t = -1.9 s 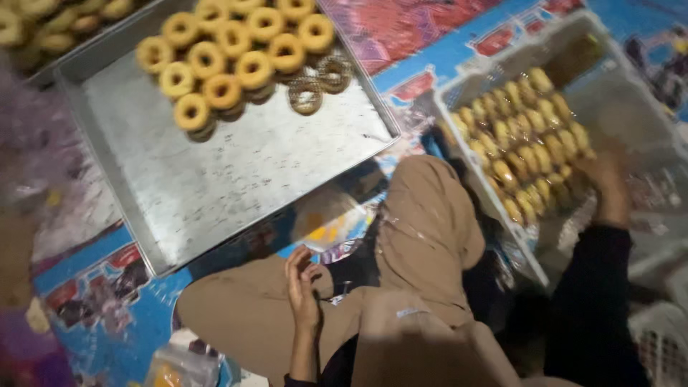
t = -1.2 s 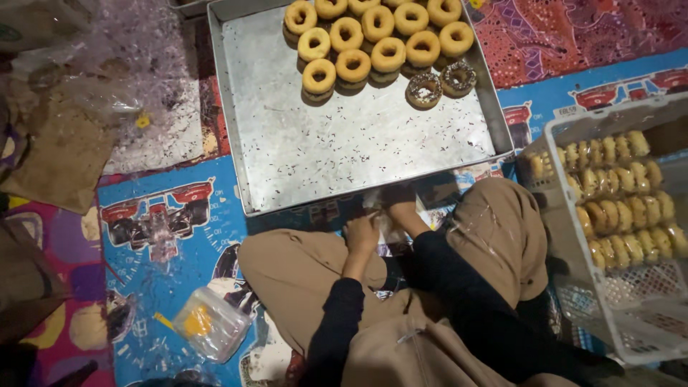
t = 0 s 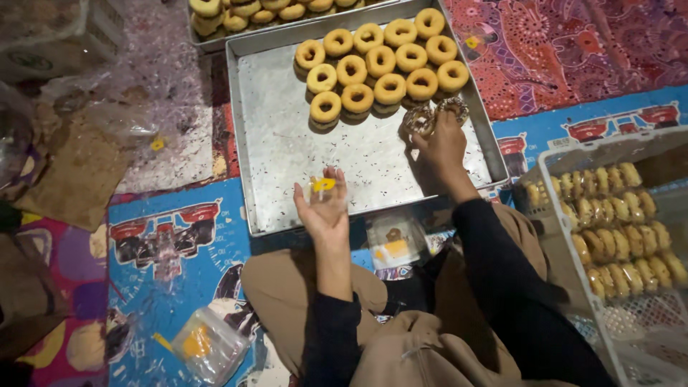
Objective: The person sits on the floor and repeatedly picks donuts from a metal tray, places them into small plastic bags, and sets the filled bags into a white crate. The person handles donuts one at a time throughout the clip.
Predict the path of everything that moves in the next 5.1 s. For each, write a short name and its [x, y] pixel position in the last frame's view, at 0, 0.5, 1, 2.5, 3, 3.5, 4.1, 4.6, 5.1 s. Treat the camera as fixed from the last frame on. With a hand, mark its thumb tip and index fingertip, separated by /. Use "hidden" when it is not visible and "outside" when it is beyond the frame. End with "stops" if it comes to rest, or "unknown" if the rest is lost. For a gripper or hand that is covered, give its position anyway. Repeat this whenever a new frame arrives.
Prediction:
chocolate sprinkle donut: [418, 124] [381, 213] [335, 229] [313, 256] hidden hidden hidden hidden hidden
chocolate sprinkle donut: [454, 110] [454, 110] [454, 110] [454, 110] [454, 110] [454, 110] [455, 111] [392, 201] [386, 228]
small clear bag with yellow logo: [325, 191] [356, 200] [334, 234] [316, 257] hidden hidden hidden hidden hidden
small clear bag with yellow logo: hidden hidden hidden hidden hidden [378, 234] [343, 198] [331, 193] [381, 233]
left hand: [295, 187]/[314, 180] [331, 202]/[342, 185] [349, 230]/[332, 191] [305, 270]/[297, 276] [338, 224]/[330, 219] [377, 236]/[359, 232] [319, 183]/[325, 183] [312, 189]/[317, 175] [354, 230]/[323, 219]
right hand: [407, 133]/[435, 115] [389, 235]/[402, 213] [386, 248]/[385, 224] [339, 257]/[337, 265] [388, 232]/[389, 207] [383, 229]/[379, 217] [427, 142]/[446, 121] [402, 219]/[414, 192] [400, 237]/[396, 227]

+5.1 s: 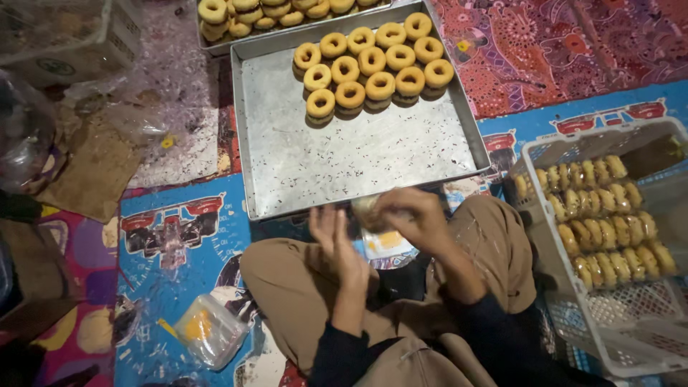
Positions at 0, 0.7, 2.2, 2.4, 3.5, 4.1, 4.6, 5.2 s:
chocolate sprinkle donut: [371, 212] [383, 241] hidden hidden hidden hidden hidden hidden
chocolate sprinkle donut: [320, 103] [320, 103] [320, 103] [320, 103] [328, 164] [383, 202] [378, 219] [378, 220]
small clear bag with yellow logo: [363, 213] [383, 241] hidden hidden hidden hidden hidden hidden
small clear bag with yellow logo: hidden hidden hidden [375, 229] [284, 192] [329, 205] [331, 210] [327, 212]
left hand: [339, 212]/[311, 203] [380, 259]/[376, 250] [344, 233]/[331, 212] [370, 234]/[352, 220] [259, 184]/[269, 176] [323, 193]/[307, 186] [335, 194]/[318, 192] [337, 198]/[315, 195]
right hand: [378, 214]/[374, 204] [392, 259]/[388, 235] [377, 215]/[379, 202] [388, 237]/[386, 231] [336, 173]/[341, 145] [389, 219]/[397, 194] [395, 233]/[395, 208] [398, 232]/[393, 212]

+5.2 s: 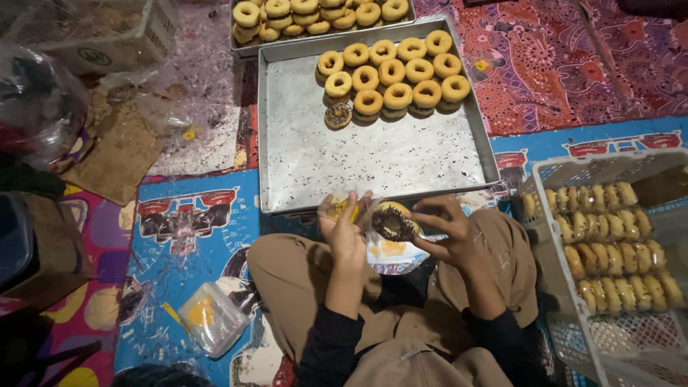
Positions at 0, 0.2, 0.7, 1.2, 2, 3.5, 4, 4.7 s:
chocolate sprinkle donut: [394, 221] [399, 220] [394, 211] [386, 221] [342, 229] hidden hidden [327, 230]
small clear bag with yellow logo: [344, 210] [346, 212] [341, 215] [337, 227] [334, 227] [355, 254] [358, 260] [327, 229]
left hand: [355, 196]/[333, 193] [357, 197]/[335, 194] [360, 203]/[343, 190] [389, 229]/[365, 192] [329, 230]/[332, 195] [352, 262]/[354, 247] [355, 262]/[353, 251] [329, 254]/[321, 234]
right hand: [414, 235]/[411, 214] [414, 231]/[416, 210] [406, 227]/[414, 204] [400, 238]/[409, 214] [383, 247]/[392, 227] [367, 264]/[368, 246] [360, 258]/[358, 243] [341, 284]/[354, 226]

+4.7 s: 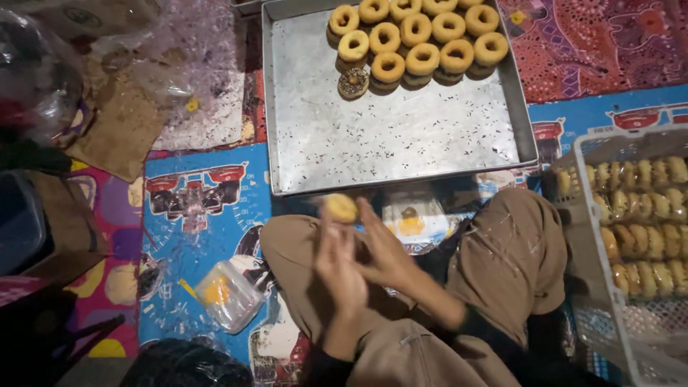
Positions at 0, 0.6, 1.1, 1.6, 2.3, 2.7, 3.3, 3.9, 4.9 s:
metal tray: [396, 86] [396, 86] [396, 86] [396, 86] [396, 86] [396, 86] [389, 84] [343, 131] [384, 125]
chocolate sprinkle donut: [340, 207] [353, 268] [315, 230] [357, 219] hidden hidden hidden hidden hidden
small clear bag with yellow logo: [340, 207] [353, 264] [316, 231] [357, 219] hidden hidden hidden hidden hidden
stack of bagged donuts: hidden hidden hidden hidden [532, 259] [596, 332] [616, 292] [605, 327] [605, 327]
left hand: [342, 234]/[333, 213] [339, 234]/[341, 235] [299, 241]/[300, 241] [355, 206]/[345, 206] [468, 257]/[479, 237] [421, 230]/[436, 236] [376, 177]/[375, 189] [304, 212]/[266, 208] [284, 151]/[280, 137]
right hand: [354, 263]/[368, 204] [358, 243]/[353, 227] [340, 234]/[341, 238] [364, 210]/[375, 202] [546, 266]/[590, 238] [622, 343]/[660, 328] [665, 267]/[668, 262] [498, 104]/[507, 92] [514, 186]/[524, 192]

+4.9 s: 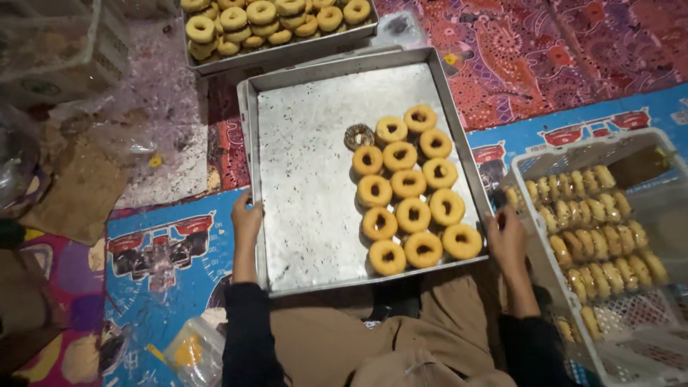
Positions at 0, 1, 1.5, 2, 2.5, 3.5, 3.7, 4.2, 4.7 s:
metal tray: [360, 172] [347, 162] stops
chocolate sprinkle donut: [387, 257] [387, 257] [387, 257] [387, 257] [367, 241] outside outside outside outside
small clear bag with yellow logo: hidden hidden [359, 272] [383, 282] [286, 256] [399, 361] [366, 322] [368, 365] [350, 349]
left hand: [259, 203]/[253, 188] [291, 271]/[275, 260] [365, 277]/[340, 272] [353, 296]/[352, 268] [259, 252]/[272, 243] [365, 323]/[356, 311] [361, 368]/[361, 350] [363, 376]/[352, 374] [334, 382]/[336, 367]
right hand: [487, 214]/[497, 219] [367, 269]/[369, 261] [385, 274]/[377, 264] [378, 324]/[378, 282] [366, 241]/[381, 220] [393, 316]/[380, 298] [384, 361]/[375, 344] outside/[371, 383] [400, 325]/[387, 308]

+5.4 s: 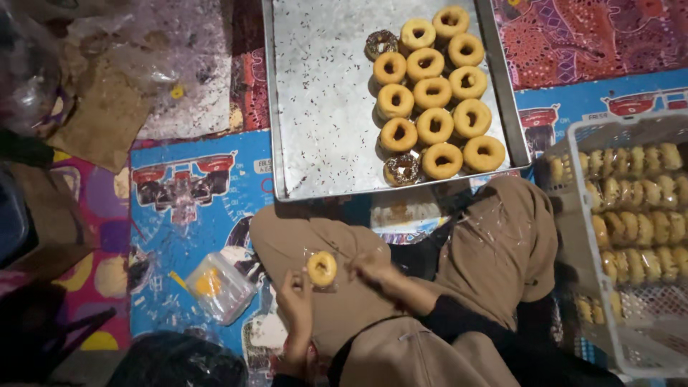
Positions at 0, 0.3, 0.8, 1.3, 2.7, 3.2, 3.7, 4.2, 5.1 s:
chocolate sprinkle donut: [442, 161] [442, 161] [442, 161] [441, 160] [399, 253] [326, 234] hidden hidden hidden
golden ring donut: [484, 154] [484, 154] [484, 154] [484, 154] [484, 154] [484, 154] [484, 154] [484, 154] [487, 140]
small clear bag with yellow logo: hidden hidden [450, 222] [323, 175] [398, 252] [327, 235] hidden hidden hidden
small clear bag with yellow logo: hidden hidden hidden hidden hidden hidden hidden [386, 212] [360, 166]
left hand: [307, 267]/[304, 275] [341, 198]/[337, 197] [443, 258]/[438, 227] [293, 166]/[310, 162] [385, 279]/[382, 269] [317, 240]/[314, 245] [341, 186]/[336, 175] [391, 217]/[374, 206] [334, 156]/[347, 153]
right hand: [353, 259]/[348, 266] [385, 195]/[389, 173] [432, 252]/[436, 224] [440, 172]/[443, 142] [430, 247]/[427, 234] [347, 235]/[344, 241] [388, 194]/[392, 178] [398, 201]/[395, 192] [470, 148]/[475, 130]

